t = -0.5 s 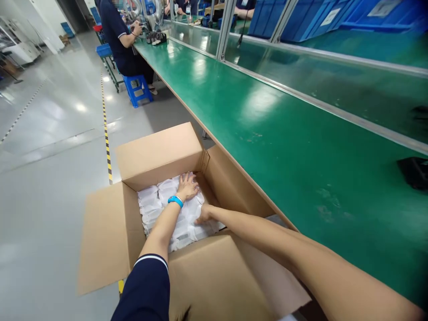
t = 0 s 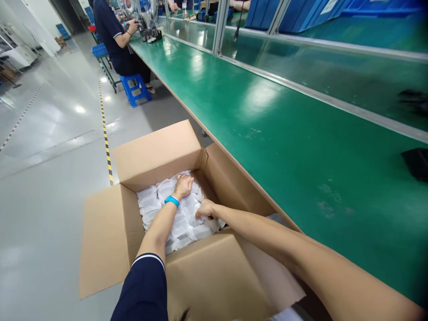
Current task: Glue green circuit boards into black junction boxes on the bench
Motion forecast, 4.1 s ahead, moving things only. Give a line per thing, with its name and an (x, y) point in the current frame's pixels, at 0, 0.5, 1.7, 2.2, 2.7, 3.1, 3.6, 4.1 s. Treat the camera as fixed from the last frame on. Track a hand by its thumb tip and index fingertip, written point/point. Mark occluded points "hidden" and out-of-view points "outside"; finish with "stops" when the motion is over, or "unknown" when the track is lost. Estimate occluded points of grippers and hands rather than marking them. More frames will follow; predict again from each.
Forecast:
bundle of white-wrapped boxes: (193, 203) (193, 200) outside outside outside outside outside (413, 151)
white wrapping sheet: hidden (216, 228) outside hidden hidden hidden hidden hidden
left hand: (196, 183)/(193, 178) (175, 156)/(174, 161) outside outside outside unknown
right hand: (195, 210)/(199, 208) (197, 202)/(191, 185) outside unknown

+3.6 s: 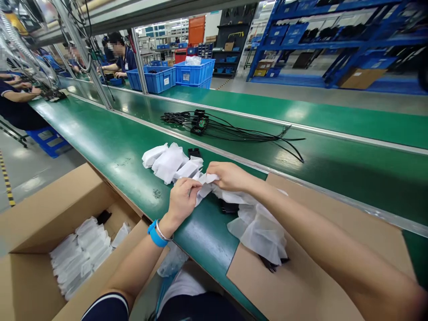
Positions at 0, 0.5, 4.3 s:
bundle of white-wrapped boxes: (172, 163) (170, 165) (162, 154)
white wrapping sheet: (253, 218) (254, 140) hidden
left hand: (196, 187)/(200, 187) (200, 197)/(196, 179) (212, 150)/(211, 145)
right hand: (209, 182)/(210, 183) (245, 82)/(247, 89) unknown

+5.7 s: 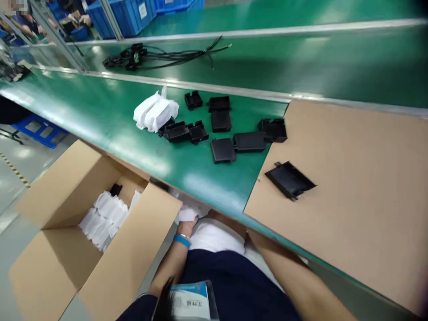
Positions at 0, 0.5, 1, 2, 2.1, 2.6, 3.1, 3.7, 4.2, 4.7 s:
black junction box: (290, 180) (290, 180) (283, 171) (353, 202) stops
black junction box: (249, 142) (249, 142) (249, 142) (308, 161) (340, 176) (361, 178) stops
black junction box: (273, 130) (273, 130) (273, 130) (336, 149) (349, 153) (358, 157) stops
black junction box: (219, 103) (219, 103) (219, 103) (219, 103) (219, 103) (215, 96) (249, 102) (383, 116) outside outside
black junction box: (223, 150) (223, 150) (223, 150) (223, 150) (223, 150) (220, 142) (242, 125) (381, 93) (371, 95) (356, 93)

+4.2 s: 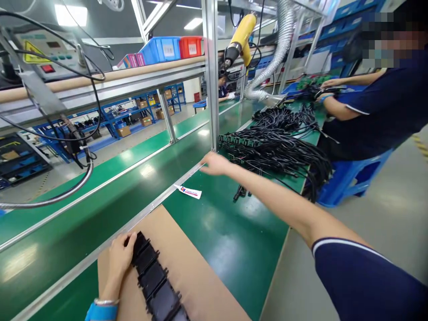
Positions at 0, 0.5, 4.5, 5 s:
black junction box: (137, 244) (137, 240) (135, 255) (135, 255)
right hand: (200, 172)/(201, 169) (246, 141)/(250, 140) unknown

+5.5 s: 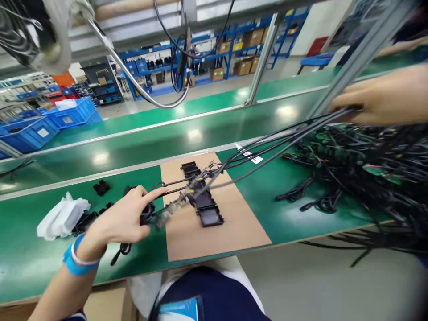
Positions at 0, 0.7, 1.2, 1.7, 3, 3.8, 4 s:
green circuit board with cables: (209, 173) (212, 182) (194, 168) (194, 165) stops
green circuit board with cables: (196, 185) (214, 204) (214, 204) (216, 202) (198, 174) stops
green circuit board with cables: (183, 198) (212, 212) (212, 212) (212, 212) (207, 212) (202, 184) (202, 187)
green circuit board with cables: (171, 209) (212, 230) stops
green circuit board with cables: (159, 219) (212, 252) stops
left hand: (146, 223)/(165, 188) (185, 200)/(181, 206) (168, 177)/(165, 179) (192, 195)/(193, 198) (208, 229)/(201, 213) (175, 196)/(172, 200) (169, 197)/(169, 200)
right hand: (338, 105)/(327, 116) (211, 185)/(213, 182) (204, 167)/(205, 169) (214, 201)/(215, 196) (215, 211)/(220, 212) (218, 181)/(221, 184) (219, 183)/(222, 186)

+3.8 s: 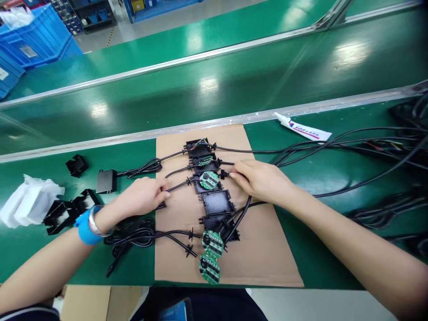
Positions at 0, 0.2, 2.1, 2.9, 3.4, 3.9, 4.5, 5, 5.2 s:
green circuit board with cables: (209, 267) (209, 267) (231, 260) (222, 242) stops
white glue tube: (304, 130) (304, 130) (304, 130) (304, 130) (304, 130) (304, 130) (304, 130) (276, 116) (261, 108)
left hand: (167, 194)/(163, 197) (160, 192)/(160, 195) (202, 246)/(202, 234) (184, 212)/(184, 206) (173, 163)/(176, 161) (171, 157)/(169, 158) (174, 161)/(173, 157) (186, 166)/(187, 166) (214, 161)/(212, 152)

